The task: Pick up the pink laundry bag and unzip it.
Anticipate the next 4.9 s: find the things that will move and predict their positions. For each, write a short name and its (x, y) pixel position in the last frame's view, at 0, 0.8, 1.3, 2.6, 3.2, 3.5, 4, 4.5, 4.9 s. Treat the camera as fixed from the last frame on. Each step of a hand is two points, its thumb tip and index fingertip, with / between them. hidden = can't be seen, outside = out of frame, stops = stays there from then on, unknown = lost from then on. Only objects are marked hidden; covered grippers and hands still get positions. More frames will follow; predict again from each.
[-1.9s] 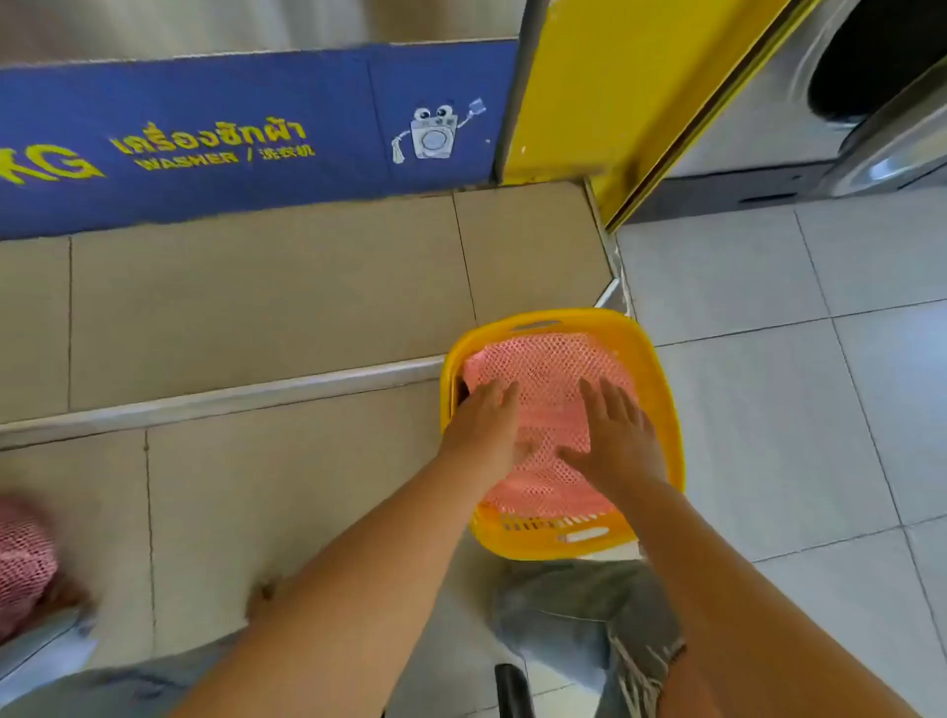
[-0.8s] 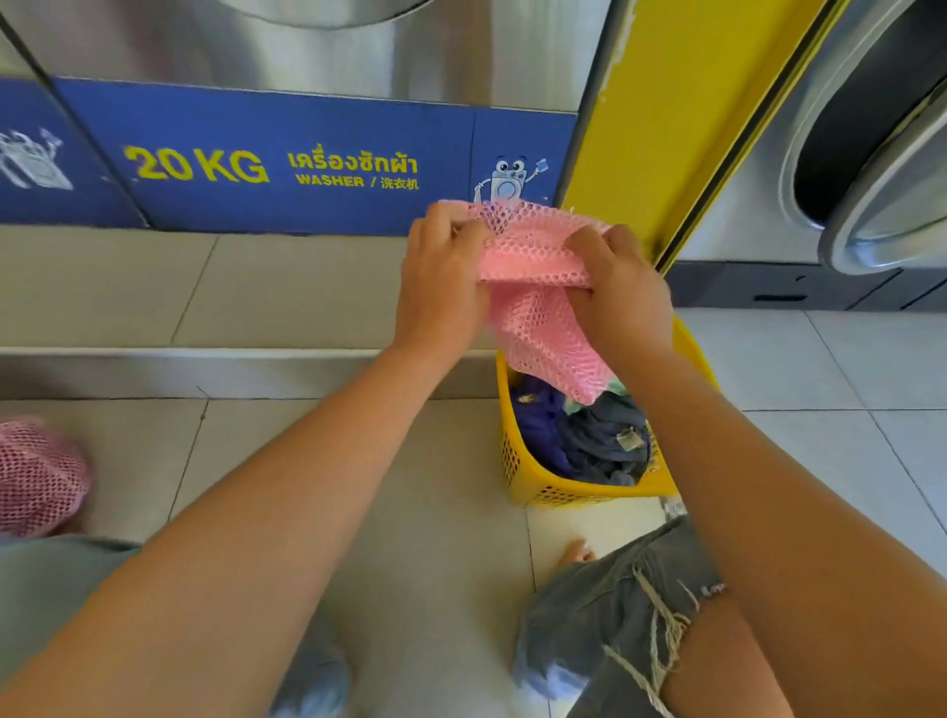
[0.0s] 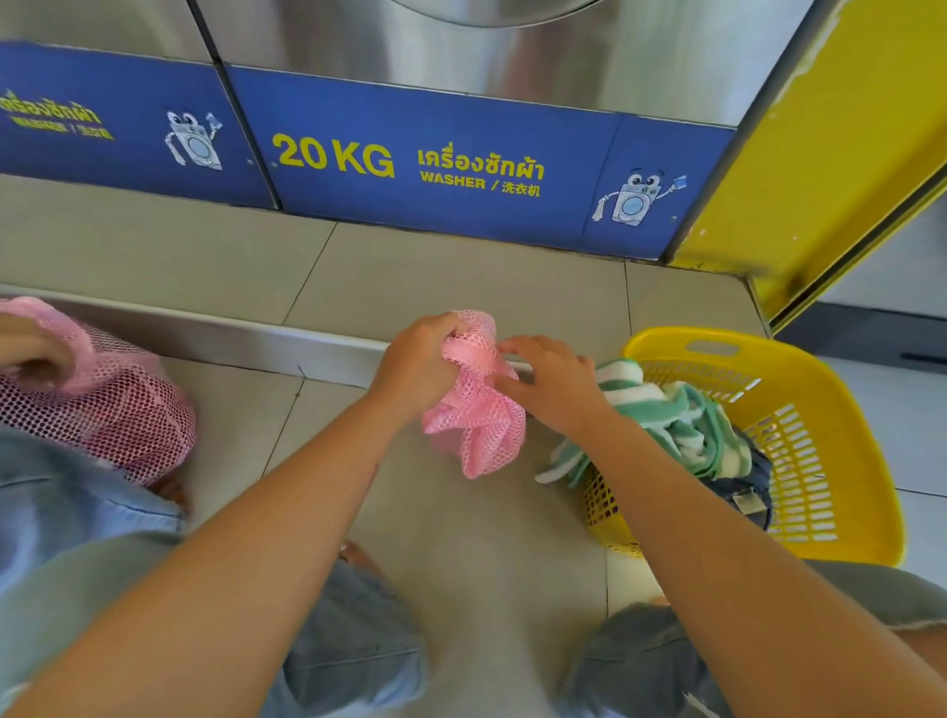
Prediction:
pink mesh laundry bag: (476, 397) (481, 423) (478, 421) (443, 418) (447, 429) (447, 424) (449, 415) (443, 433) (450, 434)
left hand: (439, 363)/(464, 329) (453, 349)/(469, 369) (464, 362)/(469, 374) (362, 382)/(362, 363) (364, 401)/(375, 390) (430, 402)/(412, 362) (403, 377)/(401, 373) (434, 418)/(425, 408) (433, 397)/(438, 411)
right hand: (494, 375)/(495, 348) (509, 364)/(508, 363) (513, 363)/(508, 361) (516, 359)/(512, 366) (534, 345)/(534, 352) (491, 356)/(490, 359) (540, 342)/(544, 343) (568, 307)/(564, 313) (539, 318)/(544, 301)

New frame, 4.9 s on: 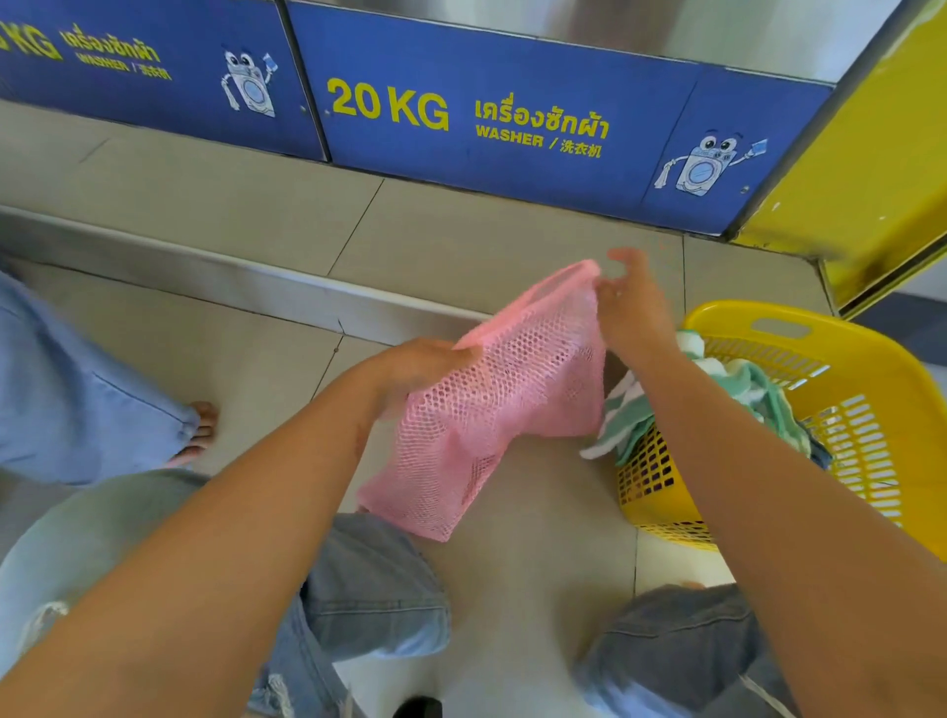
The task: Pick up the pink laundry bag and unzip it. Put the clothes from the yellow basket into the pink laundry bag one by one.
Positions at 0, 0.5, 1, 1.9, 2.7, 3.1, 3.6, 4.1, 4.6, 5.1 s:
pink mesh laundry bag: (496, 392) (484, 427) (492, 401) (466, 335) (515, 389) (507, 388) (484, 374) (512, 363) (483, 370) (471, 367)
green and white striped towel: (728, 392) (728, 392) (728, 392) (728, 392) (723, 412) (682, 383) (646, 325) (656, 424) (542, 499) (522, 490)
left hand: (482, 352)/(483, 369) (488, 321)/(505, 339) (435, 305)/(368, 293) (337, 238)/(351, 208) (510, 289)/(537, 277) (504, 274)/(535, 263) (503, 259)/(529, 240) (549, 256)/(584, 238) (502, 267)/(533, 252) (469, 272)/(494, 258)
right hand: (598, 278)/(604, 262) (496, 343)/(509, 358) (589, 330)/(588, 336) (615, 317)/(621, 314) (644, 370)/(691, 357) (693, 343)/(714, 341) (618, 244)/(634, 226) (544, 358)/(579, 336) (543, 445)/(562, 387) (499, 505)/(555, 436)

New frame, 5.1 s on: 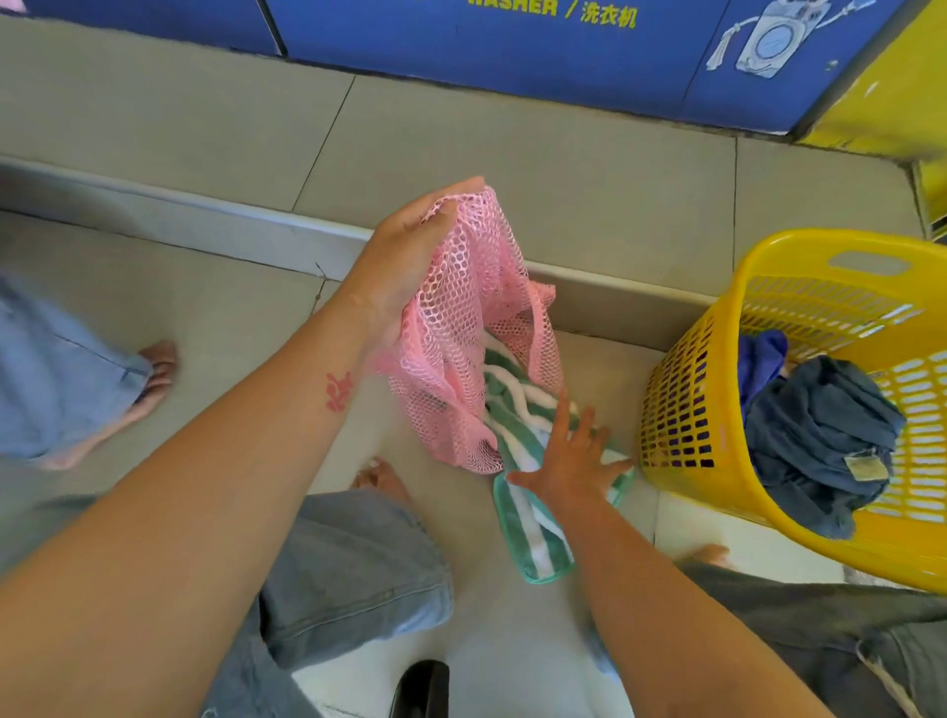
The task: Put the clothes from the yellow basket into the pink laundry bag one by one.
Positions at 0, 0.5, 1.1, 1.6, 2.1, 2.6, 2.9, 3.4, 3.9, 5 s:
pink mesh laundry bag: (462, 333) (462, 331) (458, 312) (472, 334) (543, 364) (561, 352) (556, 351) (509, 362) (449, 326) (483, 376)
green and white striped towel: (530, 459) (538, 412) (501, 361) (548, 374) stops
bright blue cloth: (759, 363) (759, 363) (759, 363) (759, 363) (759, 363) (723, 403) (737, 383) (836, 183) (496, 346) (500, 353)
left hand: (453, 206)/(487, 184) (454, 215)/(486, 193) (467, 177)/(504, 143) (463, 188)/(501, 154) (571, 220)/(611, 186) (576, 216)/(612, 187) (567, 216)/(605, 186) (499, 216)/(525, 177) (428, 188)/(450, 151) (462, 235)/(489, 197)
right hand: (504, 473)/(568, 396) (556, 386)/(582, 362) (473, 412)/(472, 375) (539, 369)/(541, 322) (780, 336)/(854, 288) (688, 382)/(752, 336) (732, 351)/(772, 349) (909, 90)/outside (505, 376)/(510, 340) (636, 319)/(648, 260)

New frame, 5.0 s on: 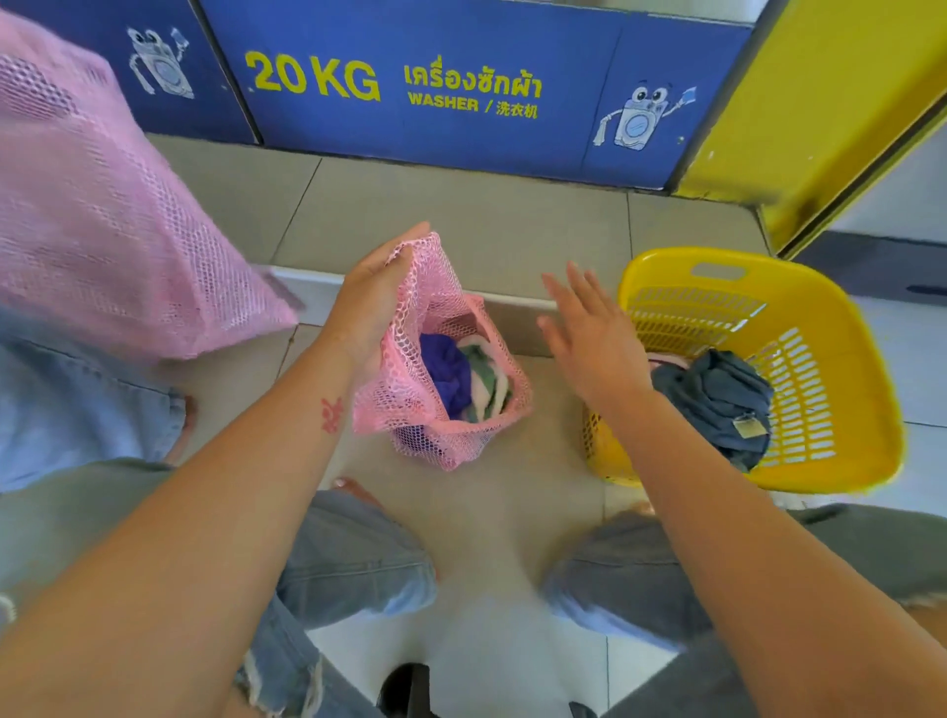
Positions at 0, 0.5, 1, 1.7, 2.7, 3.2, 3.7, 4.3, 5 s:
pink mesh laundry bag: (435, 363) (478, 367) (493, 361) (463, 359) (433, 349) (437, 351) (421, 351) (392, 345) (408, 325)
dark grey-blue garment: (718, 404) (718, 404) (679, 413) (704, 306) (537, 367) (557, 361) (498, 320) (467, 388) (491, 395)
left hand: (411, 255)/(429, 230) (474, 259)/(490, 239) (490, 255)/(510, 240) (450, 241)/(468, 220) (417, 238)/(436, 213) (420, 238)/(440, 214) (409, 232)/(432, 207) (370, 237)/(391, 214) (378, 230)/(387, 213)
right hand: (548, 314)/(552, 272) (663, 369)/(714, 330) (688, 402)/(721, 369) (703, 215)/(729, 223) (556, 278)/(594, 232) (603, 322)/(630, 324) (498, 271)/(529, 267) (457, 369)/(462, 315) (477, 415)/(526, 358)

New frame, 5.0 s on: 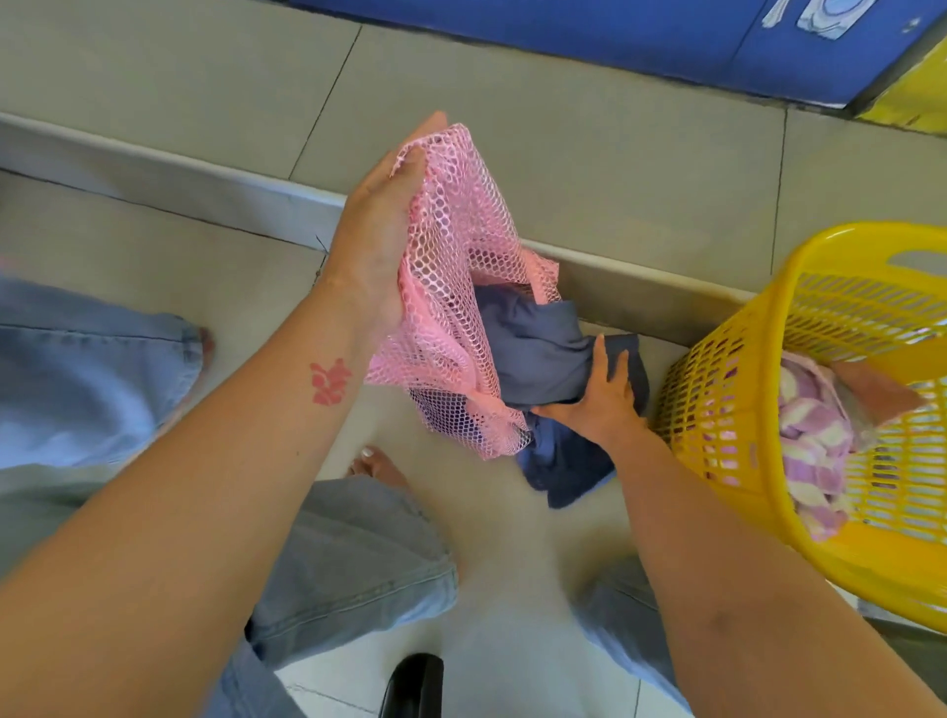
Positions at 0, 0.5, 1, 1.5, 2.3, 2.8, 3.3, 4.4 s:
pink mesh laundry bag: (456, 303) (454, 303) (424, 346) (421, 320) (502, 407) (553, 389) (572, 365) (442, 378)
dark grey-blue garment: (547, 378) (534, 370) (519, 331) (479, 319) (519, 343) (519, 343) (519, 343) hidden
purple and white striped towel: (811, 441) (811, 441) (811, 441) (811, 441) (811, 441) (811, 441) (772, 440) (528, 307)
left hand: (425, 159)/(442, 130) (419, 169)/(437, 136) (396, 190)/(427, 150) (369, 179)/(399, 140) (480, 244)/(518, 205) (554, 237)/(578, 197) (584, 205)/(623, 181) (456, 190)/(468, 154)
right hand: (529, 404)/(599, 336) (560, 374)/(571, 363) (548, 289)/(563, 248) (461, 383)/(457, 358) (732, 329)/(764, 264) (737, 427)/(812, 365) (738, 457)/(766, 387) (538, 306)/(547, 279)

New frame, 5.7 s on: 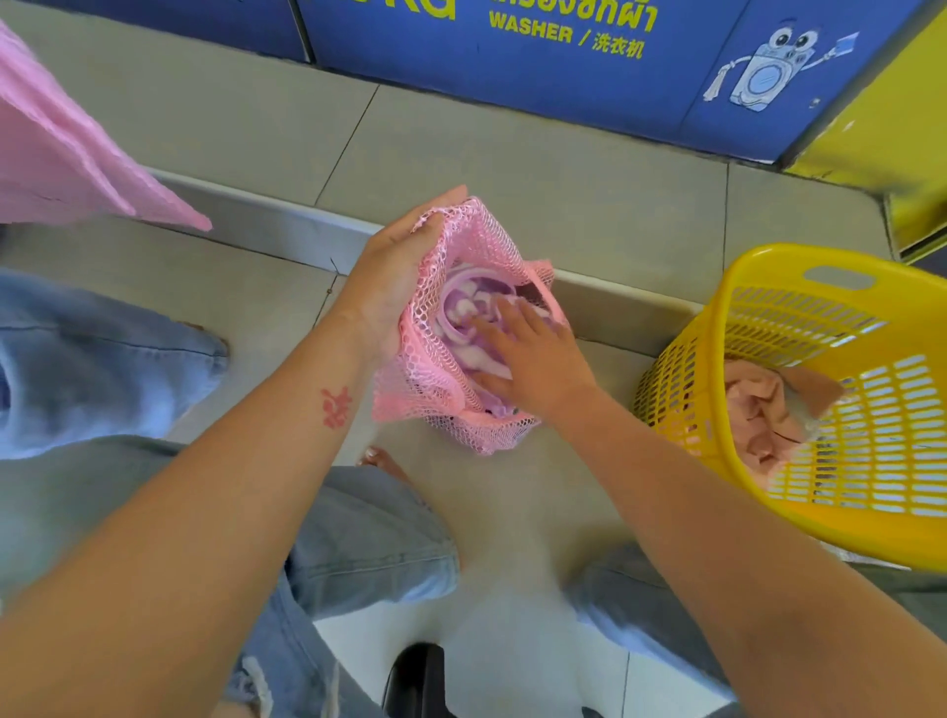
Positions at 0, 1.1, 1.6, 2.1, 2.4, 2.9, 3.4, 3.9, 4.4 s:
pink mesh laundry bag: (459, 333) (539, 364) (546, 349) (544, 351) (531, 357) (495, 353) (463, 336) (466, 346) (460, 345)
purple and white striped towel: (481, 323) (525, 358) stops
peach garment: (767, 415) (767, 415) (746, 425) (728, 435) (772, 404) (844, 212) (646, 343) (611, 348) (606, 352)
left hand: (440, 219)/(469, 193) (552, 254)/(573, 235) (559, 254)/(580, 235) (547, 240)/(572, 221) (512, 228)/(542, 207) (469, 212)/(485, 187) (442, 206)/(472, 181) (452, 212)/(486, 186) (445, 208)/(478, 181)
right hand: (476, 370)/(474, 311) (735, 407)/(777, 365) unknown

